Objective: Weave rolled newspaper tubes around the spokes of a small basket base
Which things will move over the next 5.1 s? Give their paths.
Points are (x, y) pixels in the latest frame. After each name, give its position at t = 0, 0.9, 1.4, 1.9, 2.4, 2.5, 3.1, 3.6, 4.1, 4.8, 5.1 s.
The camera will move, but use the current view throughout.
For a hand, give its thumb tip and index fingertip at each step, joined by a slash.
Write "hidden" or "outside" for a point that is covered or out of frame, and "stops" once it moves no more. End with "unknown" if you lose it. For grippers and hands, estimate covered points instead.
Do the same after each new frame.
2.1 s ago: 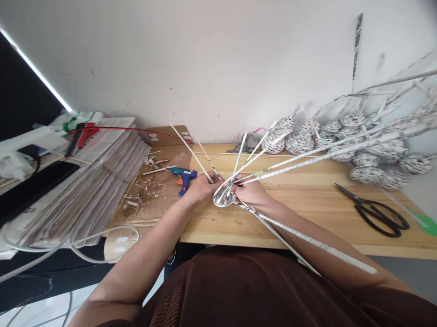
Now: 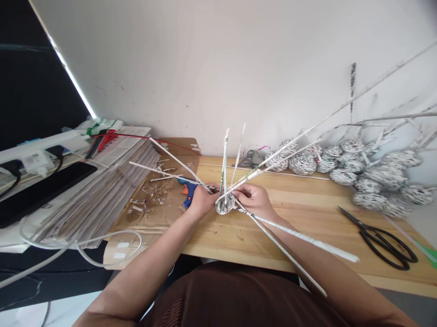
left hand: (229, 193)/(224, 193) (226, 190)/(223, 192) (231, 192)/(229, 192) (230, 191)/(229, 191) (231, 194)/(228, 190) (231, 194)/(228, 191) (230, 194)/(228, 194) (226, 199)/(227, 186) (223, 200)/(223, 196) (227, 201)/(224, 192) (231, 197)/(226, 194)

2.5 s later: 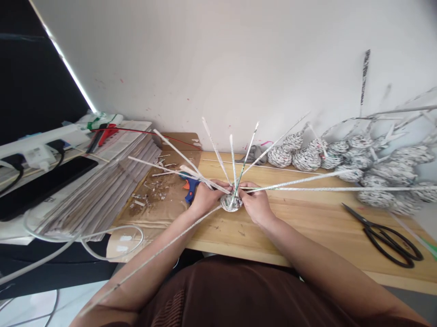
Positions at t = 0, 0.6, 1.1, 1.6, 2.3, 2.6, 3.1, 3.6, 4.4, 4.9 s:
left hand: (233, 190)/(230, 187) (232, 190)/(230, 190) (228, 194)/(229, 181) (225, 196)/(225, 192) (229, 197)/(225, 188) (233, 193)/(228, 190) (232, 189)/(227, 191) (233, 196)/(231, 195) (226, 188)/(226, 188) (230, 188)/(228, 190)
right hand: (234, 188)/(235, 190) (233, 188)/(235, 188) (236, 187)/(235, 188) (236, 190)/(234, 191) (234, 192)/(230, 189) (235, 192)/(232, 193) (238, 195)/(234, 196) (236, 193)/(234, 194) (235, 186)/(233, 188) (225, 205)/(219, 198)

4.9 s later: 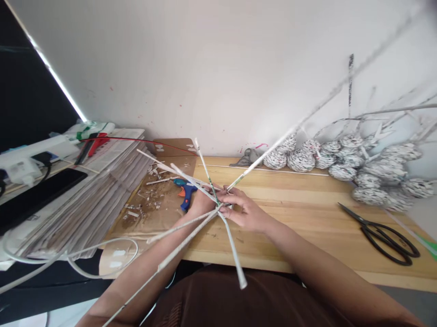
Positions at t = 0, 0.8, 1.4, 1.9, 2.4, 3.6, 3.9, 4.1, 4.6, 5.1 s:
right hand: (221, 211)/(215, 205) (226, 206)/(218, 196) (230, 197)/(227, 194) (235, 190)/(235, 188) (231, 188)/(233, 190) (232, 189)/(230, 190) (232, 187)/(232, 190) (233, 187)/(232, 190) (228, 192)/(225, 189) (227, 195)/(224, 190)

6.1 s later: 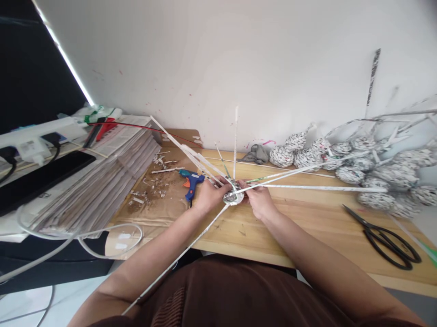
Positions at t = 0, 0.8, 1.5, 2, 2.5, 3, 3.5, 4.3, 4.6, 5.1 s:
left hand: (233, 185)/(230, 187) (227, 209)/(223, 192) (225, 195)/(226, 188) (228, 188)/(224, 189) (228, 188)/(226, 189) (232, 188)/(229, 189) (226, 181)/(227, 180) (224, 183)/(225, 185) (226, 186)/(228, 187) (227, 183)/(227, 184)
right hand: (238, 181)/(237, 184) (239, 180)/(239, 183) (239, 181)/(237, 184) (238, 182)/(235, 184) (238, 182)/(235, 185) (238, 184)/(236, 186) (236, 185)/(232, 185) (236, 190)/(234, 188) (236, 197)/(234, 192) (255, 186)/(251, 190)

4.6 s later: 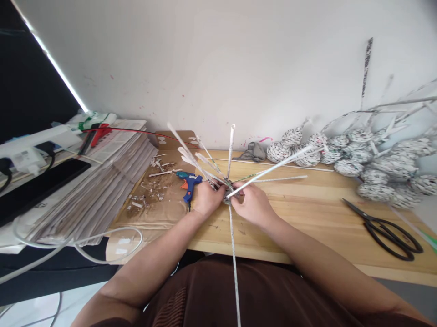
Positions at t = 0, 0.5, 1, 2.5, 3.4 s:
left hand: (223, 186)/(226, 187) (224, 182)/(224, 183) (224, 181)/(226, 182) (230, 188)/(235, 187) (233, 179)/(232, 181)
right hand: (233, 196)/(231, 191) (250, 185)/(247, 189) (233, 183)/(237, 185) (234, 182)/(236, 189) (233, 184)/(237, 190)

